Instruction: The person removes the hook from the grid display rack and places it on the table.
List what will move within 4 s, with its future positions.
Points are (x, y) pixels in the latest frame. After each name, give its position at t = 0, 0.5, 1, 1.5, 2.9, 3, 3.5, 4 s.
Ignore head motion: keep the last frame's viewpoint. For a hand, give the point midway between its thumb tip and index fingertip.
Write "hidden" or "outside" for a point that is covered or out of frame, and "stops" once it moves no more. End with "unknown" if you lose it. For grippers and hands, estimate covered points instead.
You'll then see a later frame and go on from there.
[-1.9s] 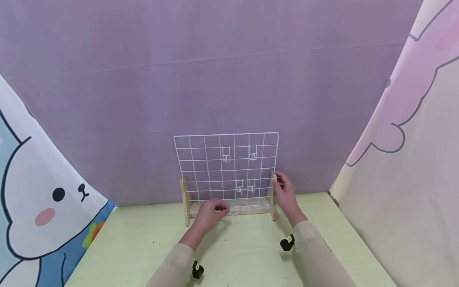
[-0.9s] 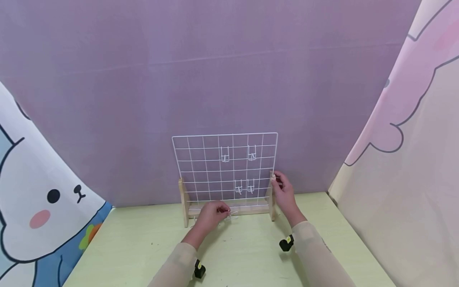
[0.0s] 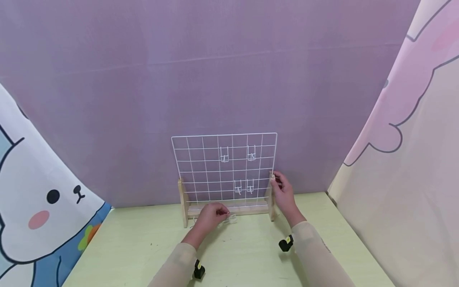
left hand: (228, 215) (228, 215) (227, 216) (226, 212) (223, 165) (223, 164) stops

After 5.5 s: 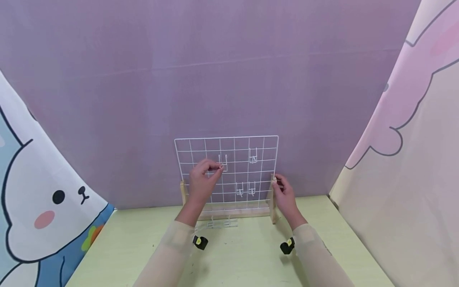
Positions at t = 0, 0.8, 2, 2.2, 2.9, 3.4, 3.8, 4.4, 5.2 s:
white wire hook: (223, 164) (226, 180) (229, 200) (230, 202) (236, 210) (241, 214) (244, 216) (245, 220) (246, 222)
left hand: (222, 168) (223, 183) (226, 201) (227, 203) (234, 211) (238, 215) (240, 216) stops

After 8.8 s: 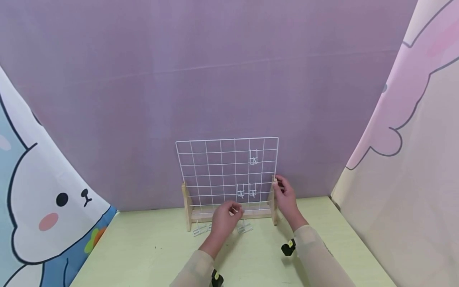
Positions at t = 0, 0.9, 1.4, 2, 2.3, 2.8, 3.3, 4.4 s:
left hand: (241, 209) (243, 199) (243, 199) (243, 199) (243, 198) (243, 197) (242, 192) (242, 197)

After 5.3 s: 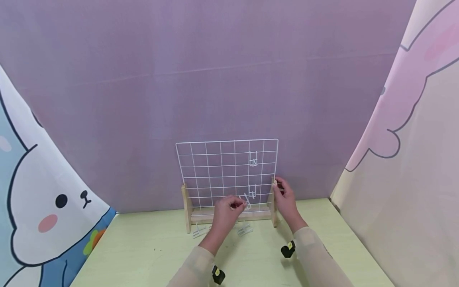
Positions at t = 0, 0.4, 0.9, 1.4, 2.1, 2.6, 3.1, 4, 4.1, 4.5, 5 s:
white wire hook: (246, 203) (249, 206) (252, 210) (256, 214) (258, 221) (260, 225) stops
left hand: (245, 205) (247, 209) (251, 212) (254, 215) (257, 219) (258, 220) stops

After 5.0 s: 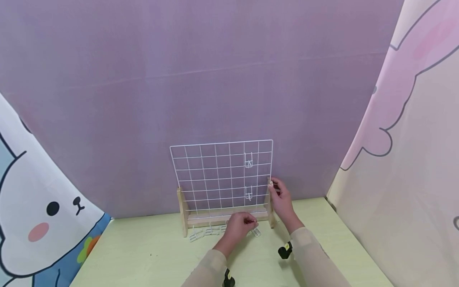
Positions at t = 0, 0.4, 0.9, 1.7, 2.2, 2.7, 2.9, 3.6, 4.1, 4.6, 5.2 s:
left hand: (256, 225) (256, 224) (254, 219) (250, 207) (249, 201) (251, 201) (251, 201) (250, 200) (250, 196) (253, 197) (256, 201)

